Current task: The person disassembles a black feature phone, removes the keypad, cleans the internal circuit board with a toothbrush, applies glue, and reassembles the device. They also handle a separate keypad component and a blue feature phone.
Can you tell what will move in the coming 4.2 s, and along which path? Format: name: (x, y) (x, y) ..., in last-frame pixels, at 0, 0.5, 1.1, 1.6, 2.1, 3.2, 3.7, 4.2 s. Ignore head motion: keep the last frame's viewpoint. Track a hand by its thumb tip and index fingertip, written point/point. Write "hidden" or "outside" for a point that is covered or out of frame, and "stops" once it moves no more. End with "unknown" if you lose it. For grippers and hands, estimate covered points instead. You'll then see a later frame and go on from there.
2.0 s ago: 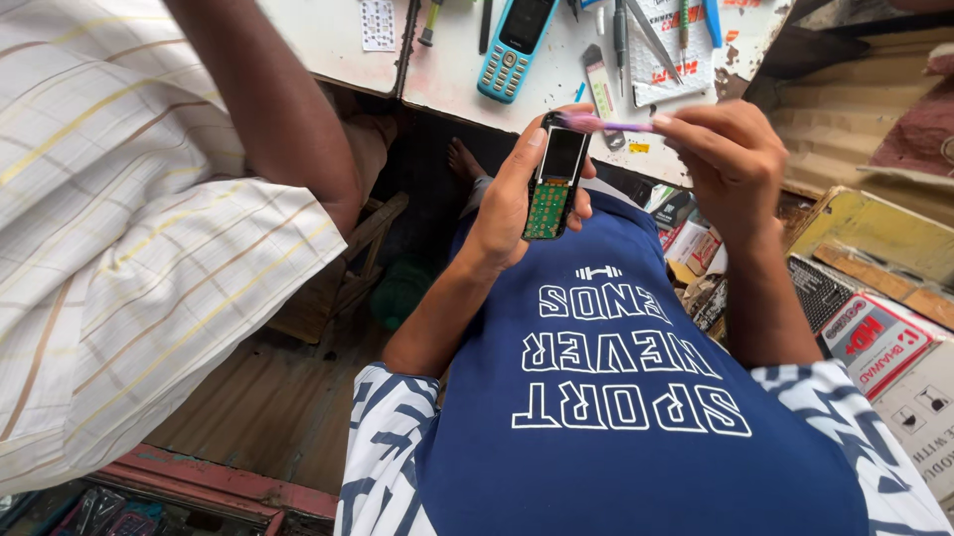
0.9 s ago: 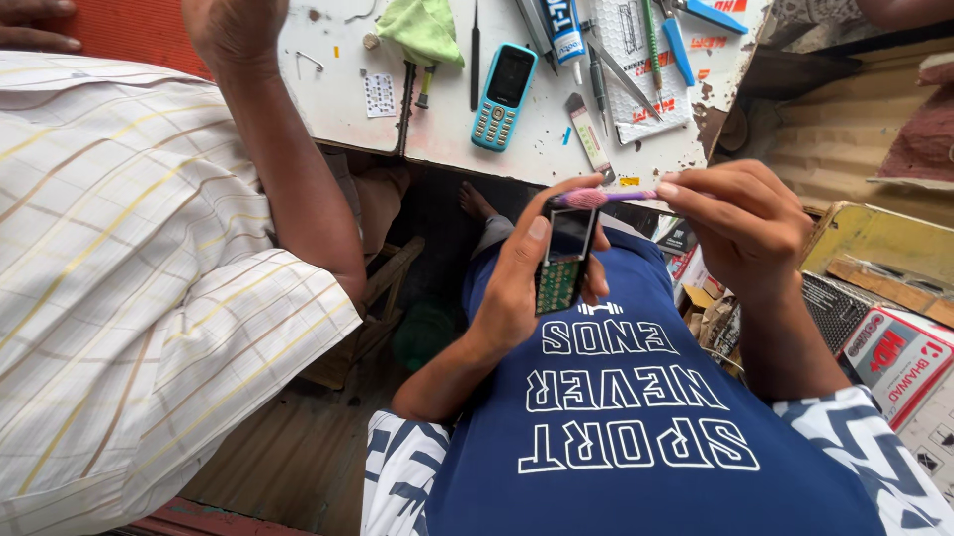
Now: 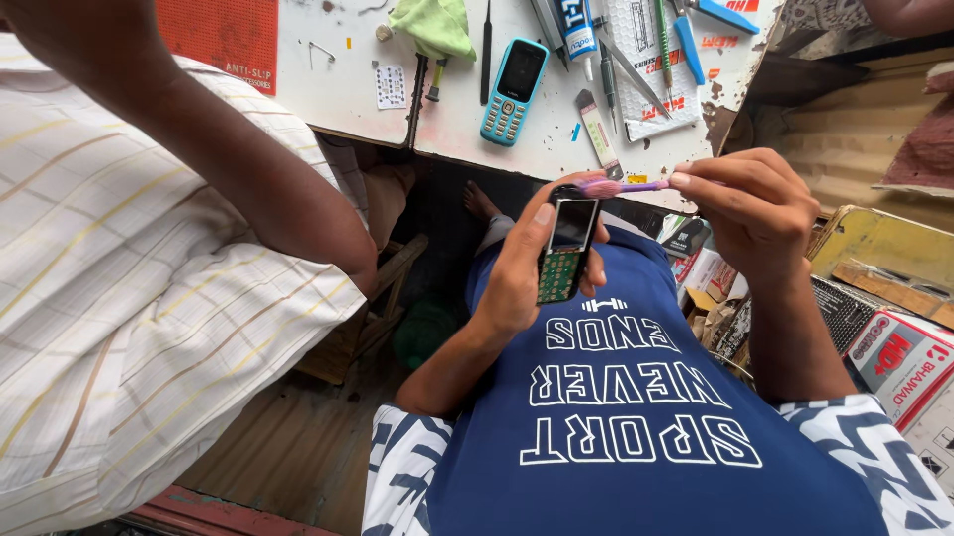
opened black feature phone: (566, 246) (558, 236) (582, 344) (480, 223) (476, 209) (499, 185) stops
purple toothbrush: (668, 185) (656, 176) (668, 134) (636, 82) (629, 97) stops
metal tweezers: (634, 76) (634, 76) (634, 76) (634, 76) (634, 76) (620, 216) (623, 208) (623, 189)
left hand: (541, 201)/(594, 172) (527, 194)/(584, 163) (524, 320)/(626, 281) (452, 200)/(475, 172) (503, 217)/(463, 158) (490, 181)/(462, 107) (535, 198)/(463, 105) (535, 207)/(462, 103)
right hand: (673, 182)/(665, 171) (679, 172)/(671, 164) (684, 173)/(679, 152) (636, 137)/(632, 102) (651, 93)/(653, 68) (578, 213)/(578, 201) (579, 209)/(581, 197) (584, 199)/(590, 182)

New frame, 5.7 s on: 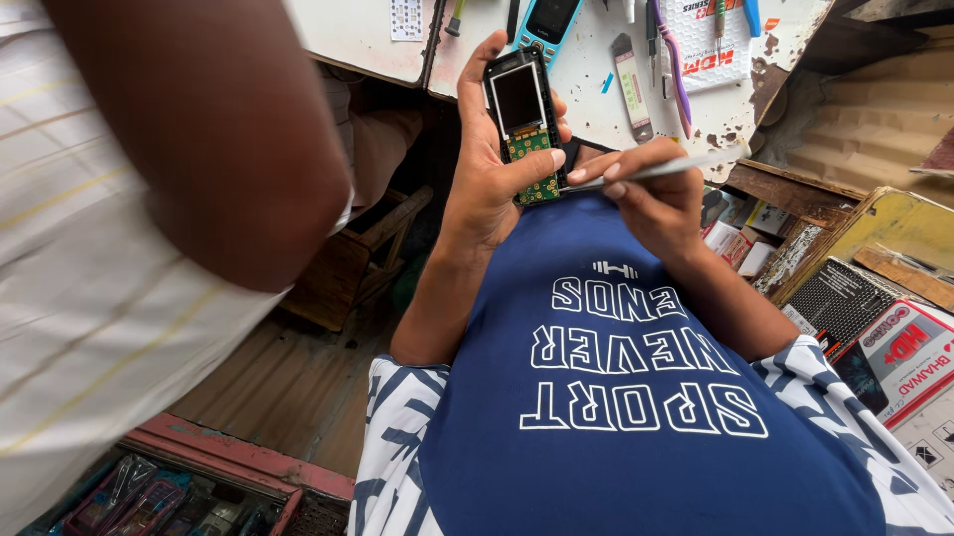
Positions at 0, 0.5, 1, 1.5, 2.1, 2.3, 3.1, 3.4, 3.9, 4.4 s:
opened black feature phone: (525, 128) (538, 100) (540, 93) (573, 100) (581, 124) (578, 123) (578, 131) (585, 128) stops
metal tweezers: (653, 171) (717, 143) (718, 110) (717, 93) (784, 207) (762, 211) (723, 222) (736, 233) (722, 221) (734, 219)
left hand: (558, 156)/(494, 35) (522, 120)/(456, 28) (519, 121)/(434, 30) (564, 143)/(467, 36) (604, 173)/(533, 89) (602, 170)/(530, 89) (602, 174)/(533, 104) (606, 179)/(537, 101) (611, 190)/(547, 110) (608, 190)/(544, 108)
right hand: (614, 184)/(616, 171) (678, 149)/(677, 132) (701, 122)/(694, 109) (695, 113)/(686, 102) (714, 165)/(746, 160) (689, 176)/(724, 171) (666, 186)/(696, 185) (677, 200)/(707, 194) (659, 193)/(689, 185) (672, 186)/(702, 183)

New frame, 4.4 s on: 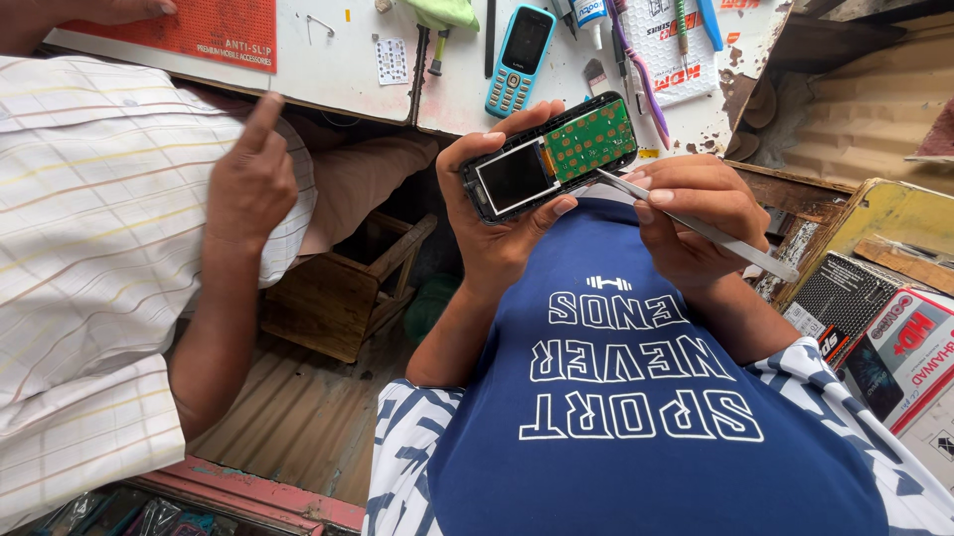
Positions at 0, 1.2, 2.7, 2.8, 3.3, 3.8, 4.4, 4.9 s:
opened black feature phone: (549, 159) (540, 193) (546, 174) (550, 158) (594, 157) stops
metal tweezers: (696, 225) (708, 216) (745, 133) (772, 141) (719, 248) (711, 248) (700, 231) (680, 247)
left hand: (574, 208)/(503, 140) (496, 170)/(552, 122) (505, 159)/(541, 103) (515, 165)/(511, 92) (587, 202)/(512, 129) (587, 229)/(547, 130) (586, 223)/(551, 141) (586, 219)/(547, 142)
right hand: (637, 198)/(662, 193) (644, 196)/(669, 179) (685, 135)/(704, 119) (703, 141)/(728, 122) (632, 234)/(670, 220) (626, 234)/(659, 227) (614, 225)/(646, 212) (607, 230)/(638, 226)

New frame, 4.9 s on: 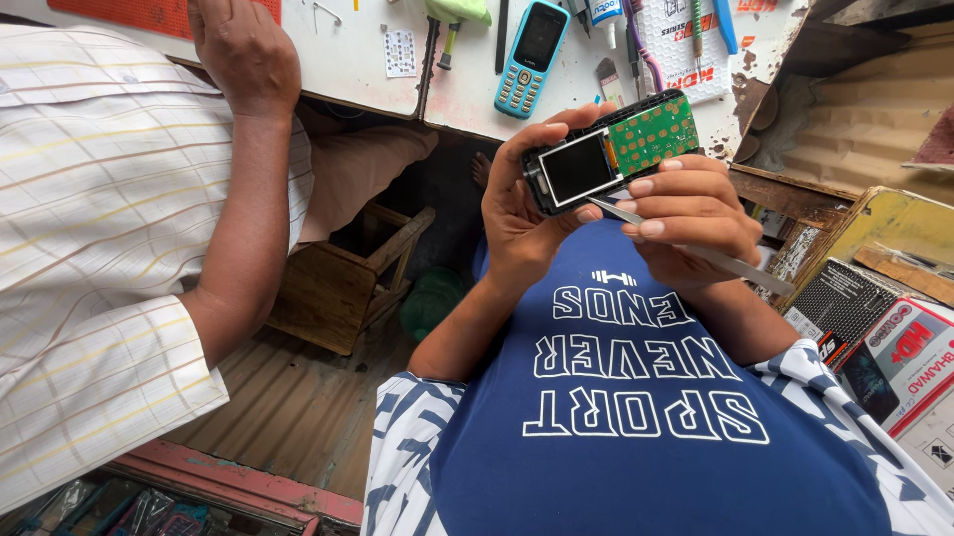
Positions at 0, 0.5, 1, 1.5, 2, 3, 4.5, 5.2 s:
opened black feature phone: (611, 152) (607, 150) (602, 146) (595, 143) (593, 141) (596, 143) (591, 171) (593, 168)
metal tweezers: (690, 246) (683, 240) (682, 244) (716, 225) (714, 220) (688, 232) (705, 170) (712, 179)
left hand: (596, 214)/(560, 136) (597, 210)/(559, 131) (584, 198)/(549, 120) (576, 198)/(541, 120) (576, 194)/(540, 116) (569, 189)/(542, 96) (561, 210)/(541, 92) (565, 209)/(535, 85)
right hand: (616, 227)/(648, 224) (614, 224)/(647, 222) (620, 226)/(655, 224) (652, 204)/(682, 204) (650, 197)/(679, 197) (629, 202)/(662, 210) (629, 197)/(652, 155) (630, 202)/(660, 162)

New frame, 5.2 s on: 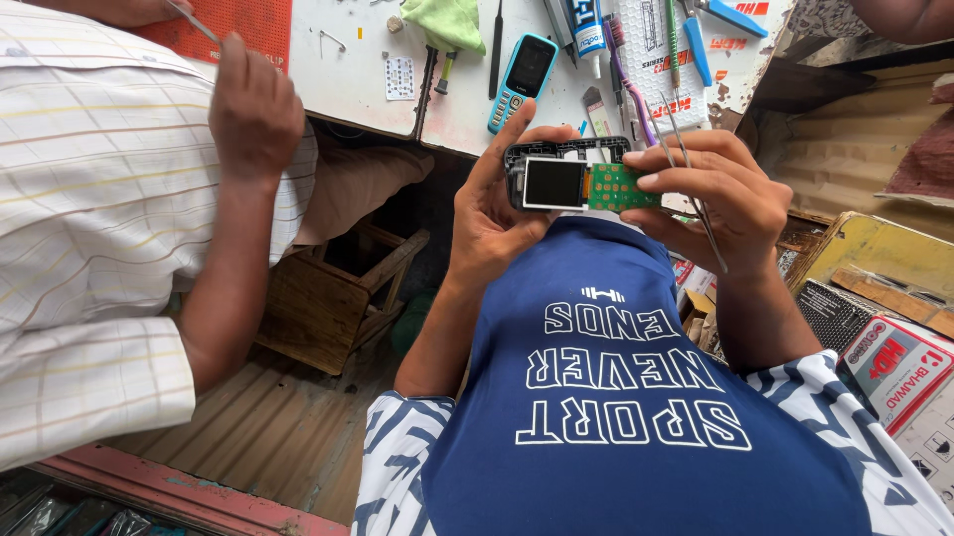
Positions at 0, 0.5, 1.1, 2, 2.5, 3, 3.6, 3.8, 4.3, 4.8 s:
opened black feature phone: (581, 180) (586, 171) (556, 146) (536, 168) (541, 189) (563, 192) (582, 205) (586, 207) (580, 212) (580, 214)
metal tweezers: (692, 191) (703, 175) (617, 186) (595, 212) (663, 195) (723, 184) (736, 150) (712, 157) (699, 148) (696, 143)
left hand: (555, 219)/(527, 104) (551, 209)/(524, 104) (521, 150)/(509, 100) (560, 173)/(513, 112) (557, 199)/(543, 112) (583, 214)/(555, 122) (601, 238)/(588, 149) (604, 240)/(597, 151) (596, 248)/(592, 157) (592, 236)/(590, 157)
right hand: (617, 212)/(643, 175) (626, 206)/(650, 160) (562, 196)/(597, 160) (569, 232)/(569, 209) (629, 202)/(630, 187) (686, 177)/(688, 145) (693, 157)/(731, 134) (665, 168)/(694, 142) (663, 151)/(697, 131) (667, 158)/(699, 132)

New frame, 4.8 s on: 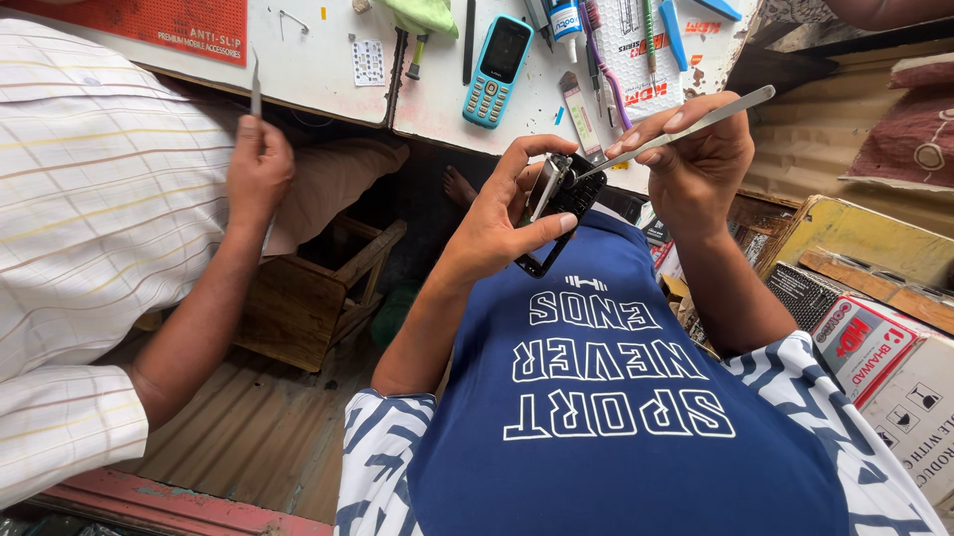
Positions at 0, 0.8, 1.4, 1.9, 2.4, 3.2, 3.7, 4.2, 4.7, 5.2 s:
opened black feature phone: (560, 207) (561, 205) (561, 207) (559, 207) (539, 240) (525, 265) (524, 264) (525, 264) (518, 258) (492, 213)
metal tweezers: (675, 134) (662, 181) (681, 157) (687, 148) (637, 197) (620, 222) (624, 223) (615, 218) (630, 205) (570, 100)
left hand: (573, 229)/(570, 148) (574, 221)/(574, 148) (570, 228)/(576, 156) (569, 227)/(576, 156) (548, 262)/(560, 198) (532, 284)/(542, 226) (532, 283)/(543, 223) (536, 284)/(545, 224) (526, 270)/(533, 212) (504, 213)/(493, 157)
right hand: (646, 149)/(678, 123) (620, 179)/(631, 161) (630, 162)/(629, 161) (629, 160)/(635, 154) (597, 212)/(596, 204) (577, 239)/(581, 229) (578, 238)/(584, 226) (572, 244)/(576, 232) (590, 220)/(594, 208) (570, 142)/(577, 104)

